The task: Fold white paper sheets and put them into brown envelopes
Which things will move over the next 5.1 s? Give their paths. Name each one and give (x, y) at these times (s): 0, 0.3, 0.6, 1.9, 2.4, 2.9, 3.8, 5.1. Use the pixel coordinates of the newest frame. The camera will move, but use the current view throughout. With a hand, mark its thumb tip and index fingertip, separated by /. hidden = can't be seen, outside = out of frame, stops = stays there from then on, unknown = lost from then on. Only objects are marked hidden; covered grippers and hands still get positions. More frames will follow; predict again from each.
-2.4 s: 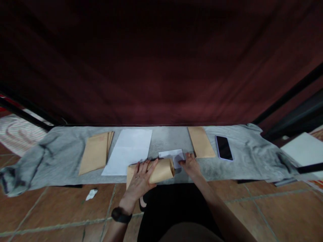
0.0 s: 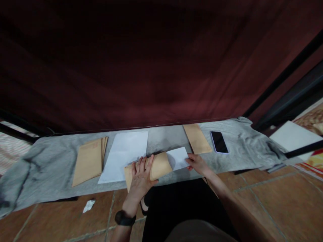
brown envelope: (151, 169) (157, 167) (160, 167) (163, 165) (163, 156) (166, 150) stops
left hand: (154, 177)/(152, 156) (160, 177)/(158, 155) (162, 178)/(161, 155) (163, 175)/(167, 154) (162, 166)/(158, 152) (173, 163)/(169, 161) (167, 147)/(165, 140) (173, 173)/(174, 161)
right hand: (185, 160)/(186, 164) (180, 161)/(180, 167) (177, 164)/(178, 169) (180, 165)/(178, 162) (181, 160)/(179, 159) (179, 160)/(177, 159) (177, 168)/(171, 162) (177, 167)/(172, 162)

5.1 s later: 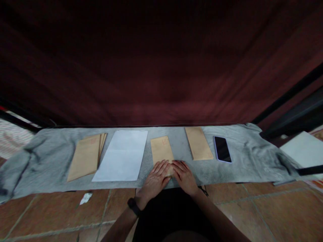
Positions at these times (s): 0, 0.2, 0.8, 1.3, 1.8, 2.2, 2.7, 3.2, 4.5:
left hand: (169, 178)/(171, 165) (167, 180)/(170, 168) (163, 178)/(170, 171) (163, 179)/(168, 173) (160, 178)/(164, 172) (160, 183)/(165, 175) (161, 186)/(163, 173) (158, 176)/(160, 168) (165, 167)/(165, 158)
right hand: (174, 172)/(169, 166) (172, 166)/(167, 160) (167, 149)/(164, 143) (174, 175)/(169, 168) (175, 173)/(170, 171) (173, 176)/(167, 172) (173, 184)/(168, 174) (175, 183)/(171, 172) (173, 182)/(169, 171)

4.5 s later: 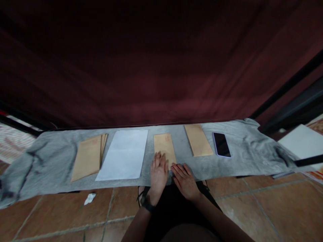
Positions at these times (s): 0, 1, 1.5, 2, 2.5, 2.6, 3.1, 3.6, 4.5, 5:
left hand: (166, 164)/(165, 155) (172, 144)/(170, 136) (174, 150)/(174, 142) (172, 179)/(172, 165) (169, 182)/(168, 168) (167, 182)/(166, 169) (165, 182)/(165, 170) (163, 183)/(161, 170) (164, 176)/(168, 168) (168, 171)/(170, 166)
right hand: (175, 178)/(170, 168) (174, 178)/(170, 167) (174, 178)/(170, 168) (175, 179)/(170, 168) (175, 178)/(171, 168) (177, 177)/(173, 167) (169, 180)/(165, 170) (176, 179)/(172, 168) (177, 167)/(175, 164) (175, 164)/(175, 163)

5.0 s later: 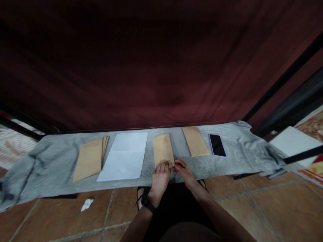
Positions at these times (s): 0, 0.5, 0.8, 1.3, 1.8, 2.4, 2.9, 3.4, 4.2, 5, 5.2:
left hand: (168, 170)/(169, 165) (160, 160)/(159, 165) (167, 168)/(165, 170) (167, 171)/(169, 171) (170, 170)/(171, 160) (169, 143)/(169, 137) (171, 153)/(172, 146) (172, 178)/(171, 165) (164, 186)/(163, 172) (166, 181)/(166, 168) (170, 171)/(171, 160)
right hand: (174, 163)/(174, 163) (175, 161)/(173, 161) (174, 163)/(175, 162) (175, 166)/(175, 163) (174, 175)/(170, 166) (173, 175)/(170, 164) (173, 175)/(171, 165) (174, 176)/(170, 165) (178, 178)/(175, 167) stops

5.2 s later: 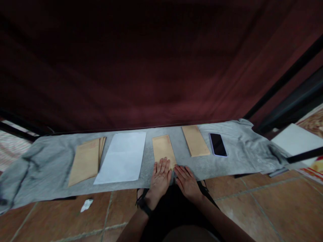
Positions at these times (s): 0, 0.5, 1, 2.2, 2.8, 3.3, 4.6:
left hand: (169, 172)/(170, 161) (171, 150)/(169, 142) (170, 145)/(169, 138) (168, 184)/(169, 171) (165, 185)/(164, 171) (167, 186)/(166, 172) (172, 186)/(170, 171)

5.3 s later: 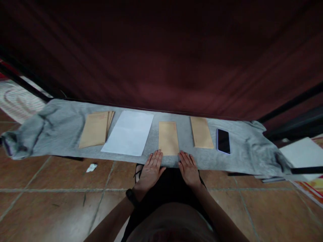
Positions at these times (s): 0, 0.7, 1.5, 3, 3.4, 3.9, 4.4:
brown envelope: (169, 138) (169, 137) (173, 135) (203, 133) stops
white paper sheet: (129, 132) (129, 132) (129, 132) (129, 132) (129, 132) (128, 132) (138, 135)
left hand: (163, 167)/(163, 154) (164, 163)/(164, 154) (163, 155)/(165, 148) (161, 159)/(165, 152) (162, 160)/(165, 152) (141, 152)/(136, 147) (151, 152)/(153, 148)
right hand: (180, 164)/(178, 153) (180, 157)/(179, 151) (177, 146)/(177, 149) (207, 144)/(205, 147) (208, 145)/(206, 149) (203, 148)/(200, 151) (197, 148)/(194, 150)

